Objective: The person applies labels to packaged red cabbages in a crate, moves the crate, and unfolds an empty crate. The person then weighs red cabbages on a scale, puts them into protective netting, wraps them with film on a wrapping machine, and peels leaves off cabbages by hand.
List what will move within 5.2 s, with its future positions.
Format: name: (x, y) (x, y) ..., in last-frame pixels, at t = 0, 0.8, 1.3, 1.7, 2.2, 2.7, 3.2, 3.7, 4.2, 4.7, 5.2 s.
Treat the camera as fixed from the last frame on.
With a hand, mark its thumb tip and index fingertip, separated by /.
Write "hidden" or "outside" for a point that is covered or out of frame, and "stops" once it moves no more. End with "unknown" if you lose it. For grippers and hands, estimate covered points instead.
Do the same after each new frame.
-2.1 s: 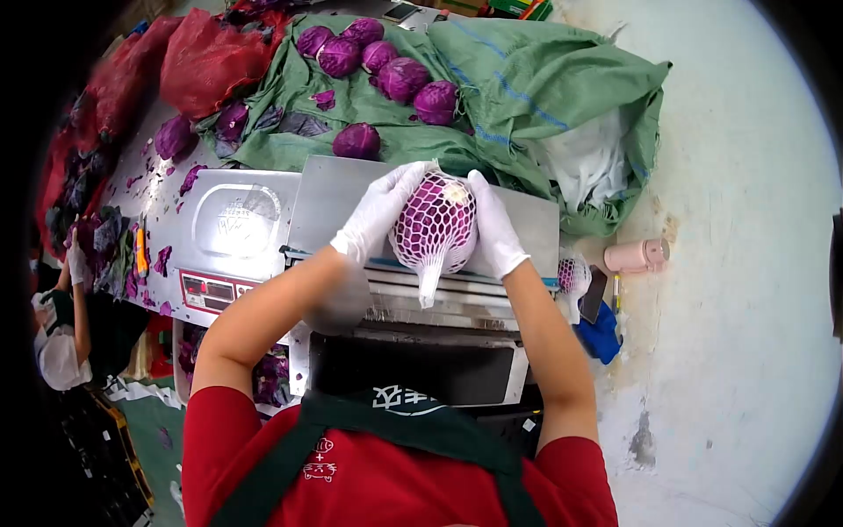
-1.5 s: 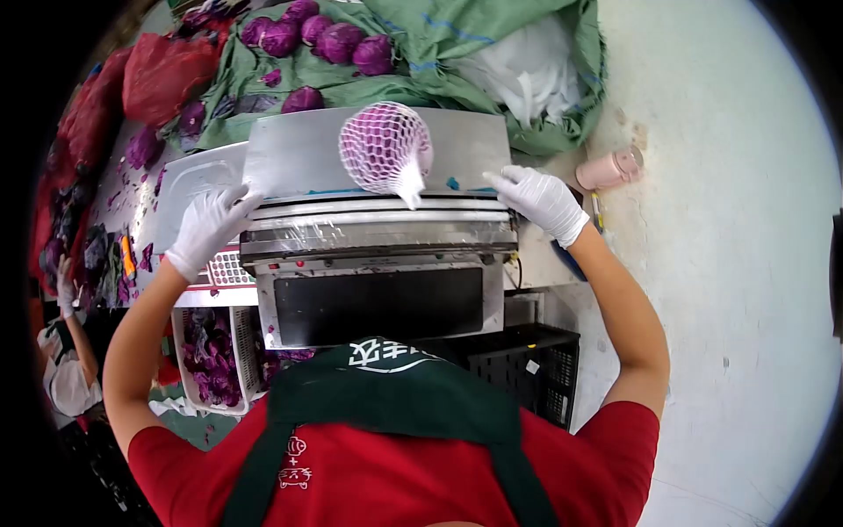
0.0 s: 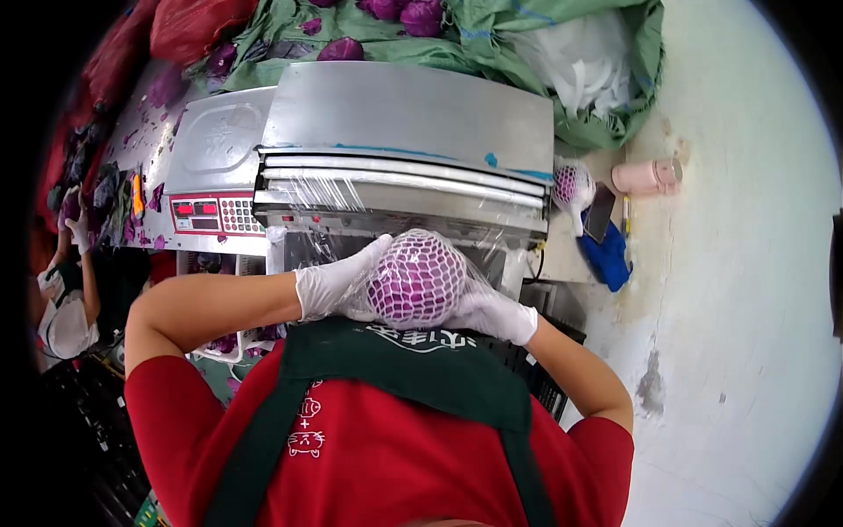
red cabbage in white foam net: (416, 279) (406, 324) (393, 386) (390, 423) (530, 399) (537, 348) hidden hidden hidden (533, 353) (533, 353)
red cabbage: (162, 91) (162, 91) (162, 91) (162, 91) (162, 91) (162, 91) (162, 91) (153, 117) (180, 127) (205, 135) (199, 142)
left hand: (385, 238)/(408, 266) (341, 319)/(350, 326) (383, 341)/(391, 332) (423, 392)/(430, 400) (531, 379)/(530, 370) (431, 338)/(434, 326) (155, 149)/(119, 140) (152, 113)/(142, 118) (189, 146)/(165, 110) (204, 142)/(186, 109) (246, 111)/(253, 100)
right hand: (457, 314)/(428, 266) (465, 319)/(453, 330) (404, 338)/(386, 335) (406, 390)/(389, 365) (542, 404)/(538, 385) (548, 354)/(539, 351) (538, 288)/(531, 280) (531, 296)/(519, 293) (535, 290)/(525, 283) (581, 194)/(579, 187) (555, 37)/(553, 38)

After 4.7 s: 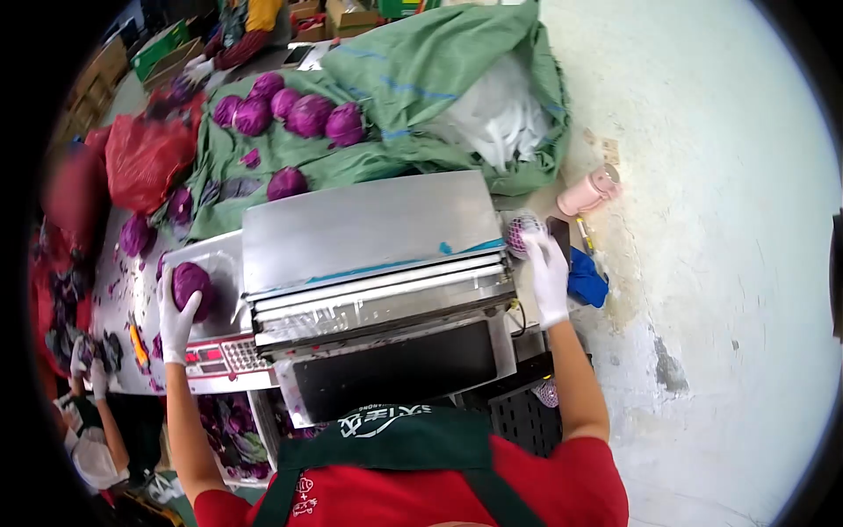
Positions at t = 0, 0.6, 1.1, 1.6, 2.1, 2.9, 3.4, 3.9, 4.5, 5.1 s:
red cabbage: (191, 289) (187, 296) (187, 296) (187, 296) (187, 296) (259, 443) (392, 351) (376, 217) (397, 233) (433, 215)
white foam net sleeve: hidden (443, 141) (364, 375) (242, 468) (158, 295) (239, 444) (395, 379) (377, 230) (396, 242) (431, 224)
left hand: (193, 295)/(167, 267) (231, 279)/(232, 265) (313, 341)/(280, 313) (215, 366)/(213, 369) (150, 306)/(154, 309) (216, 387)/(248, 379) (288, 370)/(284, 324) (348, 192)/(355, 184) (348, 201)/(357, 200) (398, 179)/(397, 172)
right hand: (530, 246)/(527, 240) (455, 128)/(454, 129) (343, 312)/(347, 317) (231, 359)/(223, 340) (191, 249)/(206, 248) (240, 393)/(239, 397) (417, 305)/(376, 307) (394, 177)/(379, 178) (407, 189)/(386, 194) (442, 176)/(430, 170)

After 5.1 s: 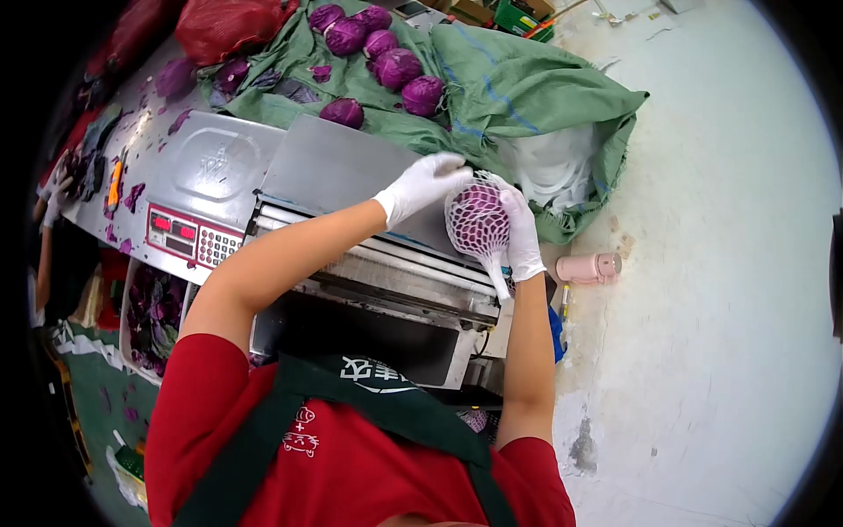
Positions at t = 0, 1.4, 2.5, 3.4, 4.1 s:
red cabbage: (478, 219) (444, 210) (444, 210) (436, 196) (386, 363)
white foam net sleeve: (481, 227) (450, 218) (450, 218) (437, 201) (388, 372)
left hand: (467, 173)/(465, 166) (430, 155)/(424, 147) (299, 247)/(332, 238) (442, 190)/(434, 166) (360, 352)/(368, 357)
right hand: (502, 192)/(491, 180) (494, 162)/(489, 160) (483, 298)/(470, 288) (462, 200)/(474, 165) (410, 366)/(400, 356)

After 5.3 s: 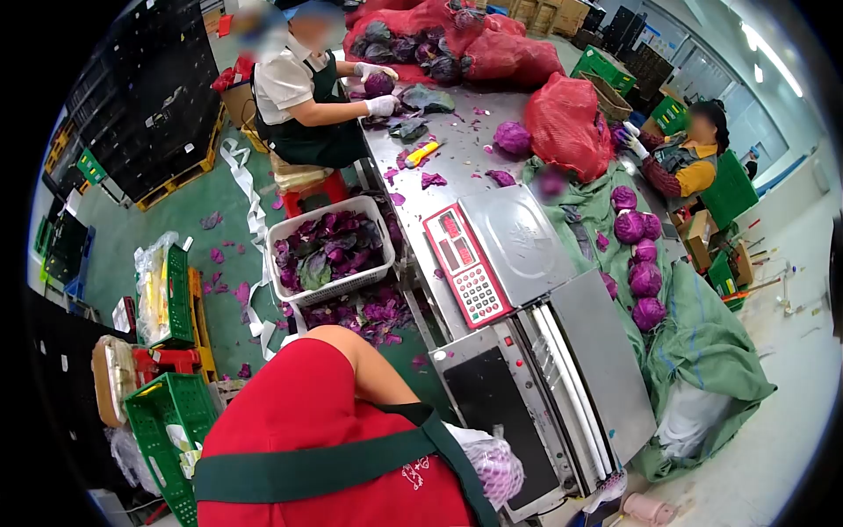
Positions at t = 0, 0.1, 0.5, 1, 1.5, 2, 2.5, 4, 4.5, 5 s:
red cabbage: (490, 472) (486, 468) (447, 419) outside outside outside hidden hidden hidden hidden
red cabbage: (511, 140) (511, 140) (511, 140) (511, 140) (511, 140) (511, 140) (511, 140) (536, 235) (537, 236) (529, 233)
white foam net sleeve: (490, 472) (486, 468) (447, 417) outside outside outside hidden hidden hidden hidden
left hand: (491, 458)/(485, 473) (494, 447)/(491, 468) (473, 371)/(484, 421) outside outside/(469, 525) (519, 457)/(522, 454) (515, 159)/(508, 130) (547, 237)/(556, 202) (536, 243)/(542, 198) (466, 272)/(452, 245)
right hand: (521, 434)/(500, 414) (525, 430)/(501, 405) (504, 432)/(506, 413) outside outside outside (548, 509)/(542, 505) (533, 509)/(537, 499) (612, 503)/(621, 500) (671, 403)/(673, 404)

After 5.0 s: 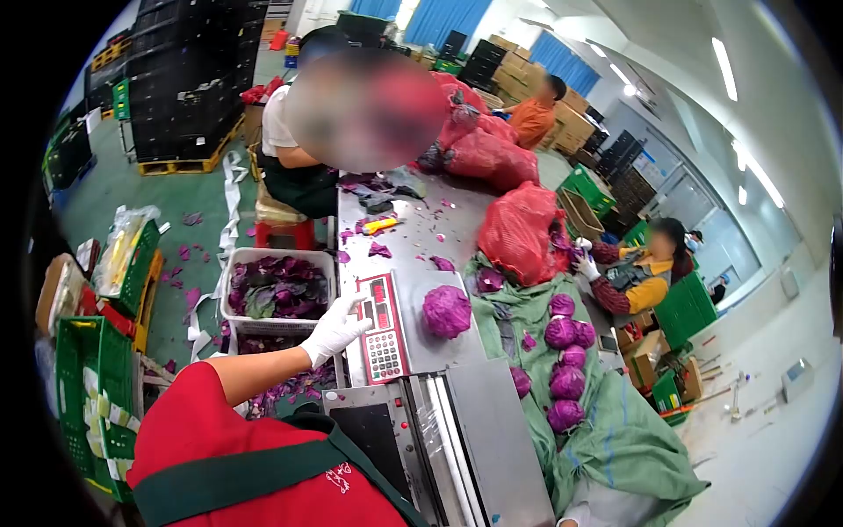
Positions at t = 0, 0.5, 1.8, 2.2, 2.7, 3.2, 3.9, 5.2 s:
red cabbage: (447, 312) (447, 312) (447, 312) (447, 312) (447, 312) (371, 313) (390, 439) (510, 465)
white foam net sleeve: hidden (627, 522) (315, 387) (392, 377) (442, 320) (370, 325) (394, 447) (509, 467)
left hand: (369, 323)/(366, 297) (405, 349)/(413, 344) (427, 352)/(438, 343) (405, 336)/(403, 345) (427, 290)/(430, 291) (398, 284)/(405, 315) (424, 368)/(441, 367) (503, 427)/(523, 420)
right hand: (582, 503)/(586, 505) outside (427, 364)/(429, 357) (464, 349)/(460, 350) (467, 324)/(460, 325) (400, 315)/(383, 320) (446, 458)/(425, 425) (532, 507)/(550, 495)

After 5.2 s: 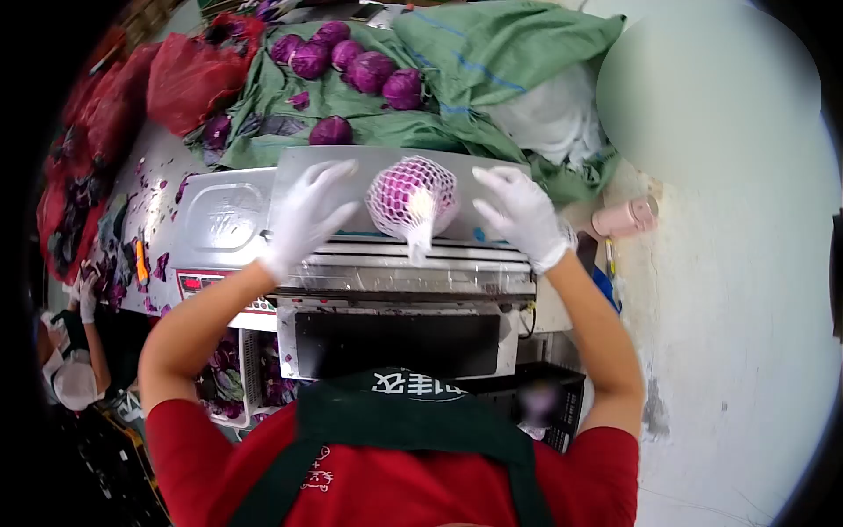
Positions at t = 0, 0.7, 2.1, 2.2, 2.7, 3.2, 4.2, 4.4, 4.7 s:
red cabbage: (412, 199) (412, 199) (410, 357) (408, 356) (424, 379) (416, 432) (525, 456) (524, 449) (535, 426)
white foam net sleeve: (414, 204) (414, 204) (409, 358) (408, 357) (424, 380) (415, 434) (526, 456) (524, 449) (536, 426)
left hand: (347, 201)/(350, 169) (289, 263)/(299, 271) (333, 389)/(335, 387) (331, 377)/(335, 382) (371, 386)/(368, 392) (412, 402)/(438, 400) (531, 430)/(521, 422) (522, 417)/(510, 411) (512, 413)/(499, 407)
right hand: (483, 204)/(479, 175) (529, 266)/(532, 272) (472, 375)/(456, 370) (482, 376)/(471, 374) (459, 389)/(462, 383) (390, 408)/(381, 401) (546, 462)/(538, 449) (545, 455)/(535, 447) (550, 426)/(543, 418)

